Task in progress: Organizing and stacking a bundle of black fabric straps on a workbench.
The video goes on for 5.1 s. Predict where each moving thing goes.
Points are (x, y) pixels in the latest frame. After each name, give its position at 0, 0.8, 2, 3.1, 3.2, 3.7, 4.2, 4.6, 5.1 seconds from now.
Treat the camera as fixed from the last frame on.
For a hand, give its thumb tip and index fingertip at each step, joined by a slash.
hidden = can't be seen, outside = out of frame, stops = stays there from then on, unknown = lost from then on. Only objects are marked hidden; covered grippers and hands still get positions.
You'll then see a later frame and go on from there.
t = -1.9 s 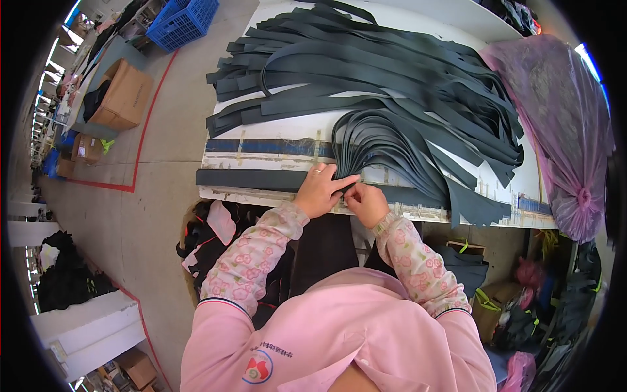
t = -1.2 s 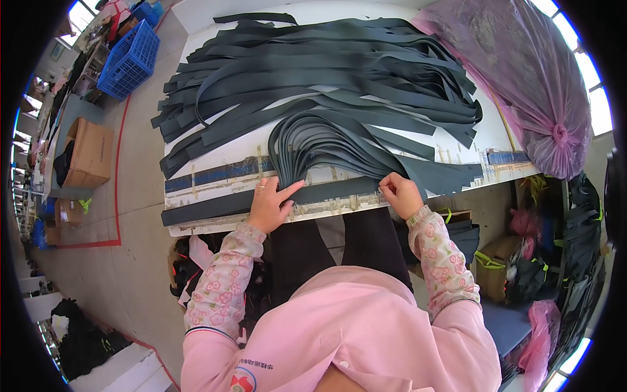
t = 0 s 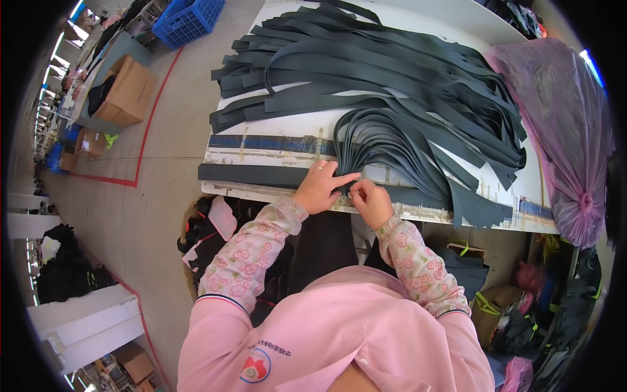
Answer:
bundle of black fabric straps: (394, 135) (394, 135) (561, 323) (448, 273) (426, 269) stops
small white chalk piece: (350, 194) (355, 208) (364, 198) stops
left hand: (338, 194)/(359, 176) (340, 189)/(361, 174) (559, 230)/(554, 204) (365, 156)/(361, 155) (355, 146)/(351, 143) (349, 77)/(353, 52) (346, 91)/(363, 59) (356, 95)/(372, 68) (360, 91)/(373, 81)
right hand: (353, 194)/(356, 192) (359, 207)/(359, 204) unknown

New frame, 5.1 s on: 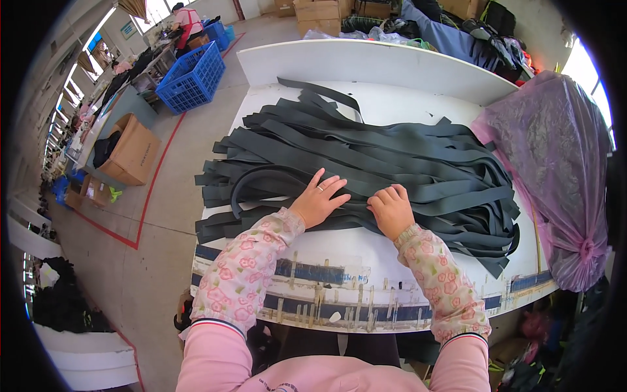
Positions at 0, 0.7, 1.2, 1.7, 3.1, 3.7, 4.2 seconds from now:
bundle of black fabric straps: (361, 188) (358, 186) (358, 186) (358, 187) (360, 188) (364, 176) (363, 166)
left hand: (336, 203)/(348, 194) (335, 210)/(343, 193) (337, 217)/(340, 208) (339, 215)/(342, 209) (343, 225)/(348, 214) (349, 200)/(357, 182) (354, 190)/(360, 174)
right hand: (370, 212)/(372, 202) (370, 199)/(372, 179) (371, 197)/(374, 177) (378, 200)/(377, 183) (371, 204)/(369, 190) (366, 212)/(370, 197) (373, 189)/(369, 175)

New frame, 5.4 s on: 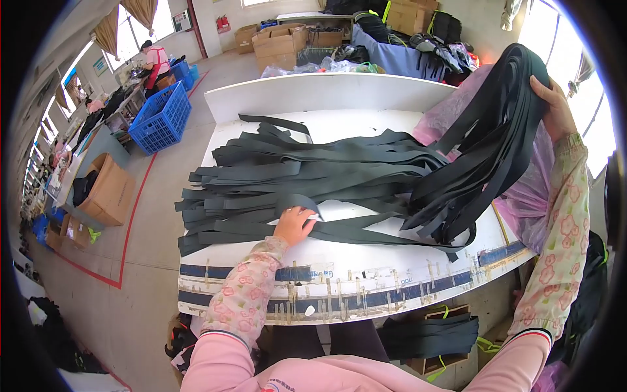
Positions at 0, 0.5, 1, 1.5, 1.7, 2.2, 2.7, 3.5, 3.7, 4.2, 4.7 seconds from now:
bundle of black fabric straps: (500, 122) (567, 176) hidden (512, 375) (505, 381) (529, 357) (575, 339) (546, 264) (538, 262) (560, 344) (561, 336)
left hand: (316, 225)/(316, 214) (247, 178)/(241, 183) (433, 241)/(438, 217) (491, 377)/(550, 339) (482, 377)/(540, 356) (535, 347)/(563, 345) unknown

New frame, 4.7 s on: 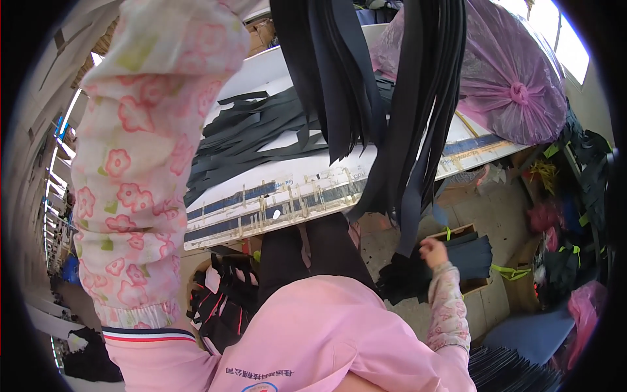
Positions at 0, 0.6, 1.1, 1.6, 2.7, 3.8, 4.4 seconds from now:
bundle of black fabric straps: (428, 78) (415, 106) (423, 167) (316, 222) (223, 248) (203, 242) (209, 236)
left hand: outside (398, 103)/(420, 45) (374, 239)/(390, 199) (274, 245)/(270, 220) (221, 278)/(244, 264) (184, 249)/(196, 227) (196, 241)/(204, 227)
right hand: (425, 251)/(425, 247) (426, 124)/(431, 20) unknown

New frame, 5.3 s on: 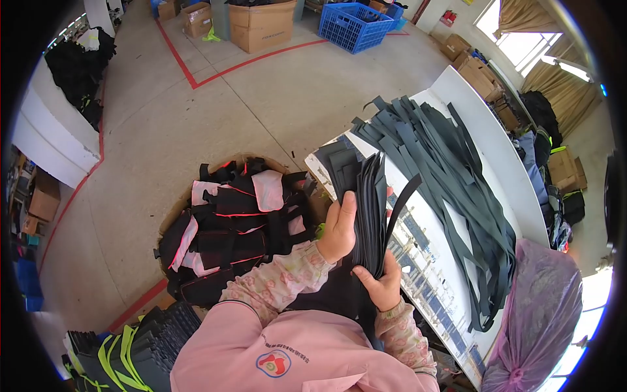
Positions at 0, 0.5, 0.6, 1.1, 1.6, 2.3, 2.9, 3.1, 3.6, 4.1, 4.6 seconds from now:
bundle of black fabric straps: (368, 233) (369, 236) (369, 237) (370, 240) (370, 242) (374, 240) (384, 240) stops
left hand: (351, 196)/(382, 186) (371, 204)/(392, 200) (372, 206)/(393, 200) (374, 217)/(390, 205) (382, 238)/(394, 222) (388, 248)/(405, 227) (395, 249)/(414, 228) (393, 248)/(410, 230) (394, 252)/(410, 237) (395, 257)/(409, 248) (394, 255)/(411, 243)
right hand: (357, 268)/(368, 249) (352, 274)/(363, 251) (351, 273)/(364, 249) (349, 280)/(364, 244) (343, 268)/(367, 235) (441, 228)/(452, 191) (425, 204)/(427, 190) (413, 219)/(416, 195) (411, 232)/(418, 197) (413, 238)/(422, 212) (411, 235)/(423, 220)

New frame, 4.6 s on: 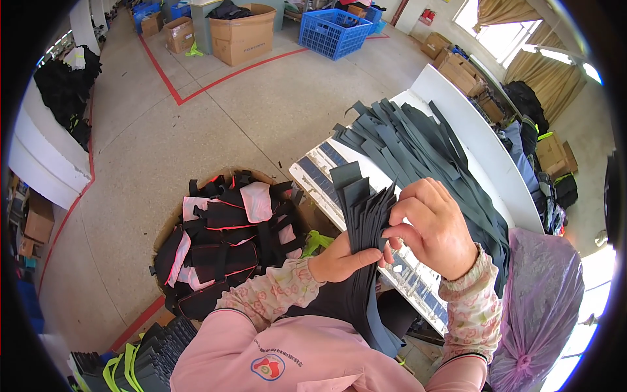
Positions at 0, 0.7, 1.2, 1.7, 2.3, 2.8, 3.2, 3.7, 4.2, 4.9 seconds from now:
left hand: (378, 256)/(395, 243) (385, 265)/(397, 256) (385, 269)/(398, 257) (379, 262)/(402, 249) (375, 260)/(401, 249) (370, 256)/(397, 251) (374, 261)/(396, 255) (377, 266)/(399, 255) (377, 264)/(400, 252) (374, 264)/(404, 253)
right hand: (392, 235)/(402, 219) (398, 236)/(412, 218) (402, 234)/(417, 216) (413, 234)/(424, 217) (393, 236)/(392, 211) (389, 246)/(389, 223) (392, 256)/(388, 228) (397, 251)/(403, 233) (404, 242)/(403, 223) (411, 247)/(414, 226)

